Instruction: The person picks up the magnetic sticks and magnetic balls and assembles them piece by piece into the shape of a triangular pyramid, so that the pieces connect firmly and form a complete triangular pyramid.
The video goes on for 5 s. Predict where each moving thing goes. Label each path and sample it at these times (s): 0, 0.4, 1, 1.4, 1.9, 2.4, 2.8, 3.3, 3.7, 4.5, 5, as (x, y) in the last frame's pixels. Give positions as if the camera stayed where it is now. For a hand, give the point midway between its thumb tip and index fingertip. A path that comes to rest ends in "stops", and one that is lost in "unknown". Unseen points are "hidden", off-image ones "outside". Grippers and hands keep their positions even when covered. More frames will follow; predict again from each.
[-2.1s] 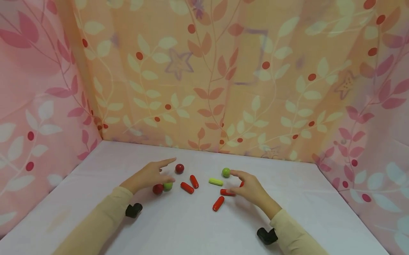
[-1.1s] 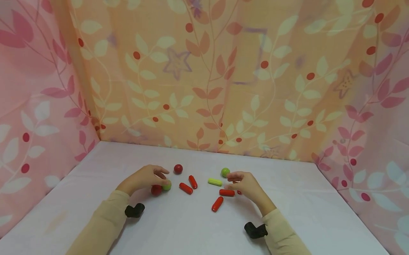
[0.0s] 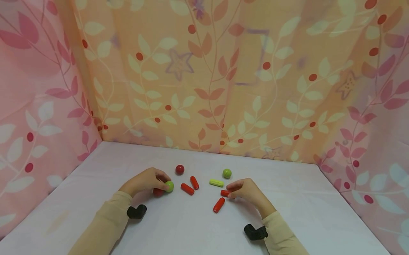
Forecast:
green magnetic ball: (169, 186) (170, 185) (172, 179) (177, 180) (186, 182) (192, 186) (196, 188) (197, 190) (198, 191) (199, 192) (201, 193)
red magnetic stick: (227, 194) (227, 194) (227, 192) (225, 190) (219, 190) (214, 193) (212, 194) (210, 195) (209, 196) (209, 197) (211, 200)
left hand: (169, 187) (169, 186) (172, 180) (176, 181) (185, 183) (191, 187) (194, 189) (196, 191) (197, 192) (198, 192) (201, 193)
right hand: (227, 194) (228, 196) (227, 193) (225, 192) (219, 191) (214, 194) (211, 196) (209, 197) stops

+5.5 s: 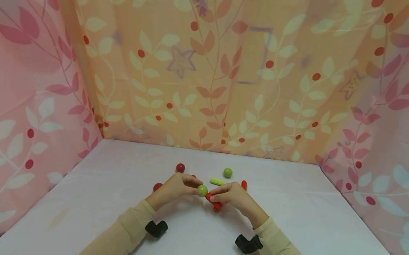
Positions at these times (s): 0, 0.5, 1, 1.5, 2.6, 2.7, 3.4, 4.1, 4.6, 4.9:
green magnetic ball: (203, 191) (202, 189) (203, 189) (204, 189) (204, 188) (204, 188) (206, 186) stops
left hand: (202, 190) (197, 186) (191, 183) (187, 185) (187, 194) (187, 194) (187, 193) (190, 192) stops
right hand: (209, 197) (209, 196) (210, 196) (210, 195) (211, 194) (211, 194) (212, 193) stops

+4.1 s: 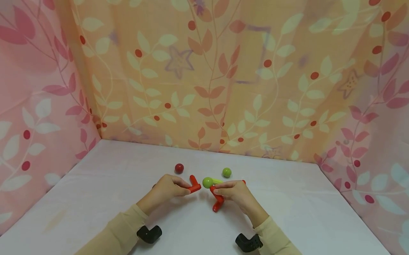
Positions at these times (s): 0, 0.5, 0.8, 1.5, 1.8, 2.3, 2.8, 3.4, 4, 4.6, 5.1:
green magnetic ball: (208, 183) (206, 184) (206, 184) (209, 188) (210, 190) (210, 190) (211, 191) (216, 185) stops
red magnetic stick: (217, 195) (216, 196) (216, 196) (217, 202) (217, 204) (217, 205) (218, 205) (221, 200) stops
red magnetic stick: (194, 188) (195, 189) (195, 189) (197, 192) (198, 193) (198, 194) (199, 194) (203, 187) stops
left hand: (189, 192) (189, 193) (189, 192) (192, 195) (192, 196) (193, 196) (194, 197) (188, 179) (181, 163) (181, 165) (181, 168)

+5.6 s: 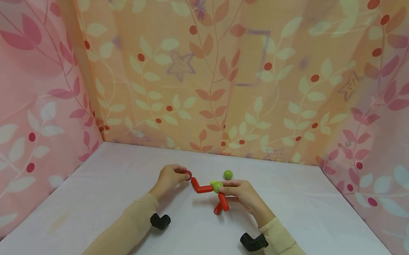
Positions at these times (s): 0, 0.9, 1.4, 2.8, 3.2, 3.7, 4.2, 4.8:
green magnetic ball: (217, 187) (219, 186) (218, 187) (217, 187) (217, 187) (217, 187) (218, 195) (219, 201)
red magnetic stick: (224, 202) (224, 201) (224, 201) (222, 202) (222, 202) (220, 203) (218, 212) (218, 218)
red magnetic stick: (205, 189) (206, 188) (206, 189) (204, 190) (204, 189) (205, 189) (204, 195) (205, 199)
red magnetic ball: (187, 175) (187, 187) (187, 190) (190, 191) (190, 191) (190, 190) (189, 194) (190, 197)
left hand: (187, 175) (188, 188) (188, 192) (189, 192) (191, 192) (190, 191) (190, 194) (191, 196)
right hand: (218, 187) (219, 186) (219, 187) (217, 187) (218, 187) (217, 188) (215, 195) (215, 198)

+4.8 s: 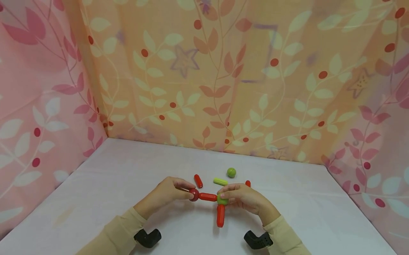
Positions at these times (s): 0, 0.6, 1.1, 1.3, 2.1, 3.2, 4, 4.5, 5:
green magnetic ball: (222, 199) (226, 206) (227, 207) (229, 206) (238, 198) (239, 197) (237, 198) stops
red magnetic stick: (220, 216) (222, 223) (222, 223) (223, 221) (230, 211) (231, 209) (230, 210) stops
red magnetic stick: (208, 197) (210, 202) (212, 201) (214, 200) (223, 189) (225, 188) (224, 189) stops
red magnetic ball: (194, 195) (197, 197) (199, 194) (201, 193) (212, 182) (214, 180) (212, 182) stops
red magnetic stick: (198, 181) (198, 181) (198, 181) (198, 181) (198, 181) (197, 183) (194, 192) (199, 196) (200, 196)
left hand: (194, 194) (197, 197) (198, 192) (194, 184) (193, 178) (198, 186) (195, 194) (200, 197) (202, 198)
right hand: (218, 196) (215, 201) (216, 202) (217, 200) (227, 192) (229, 190) (227, 192) stops

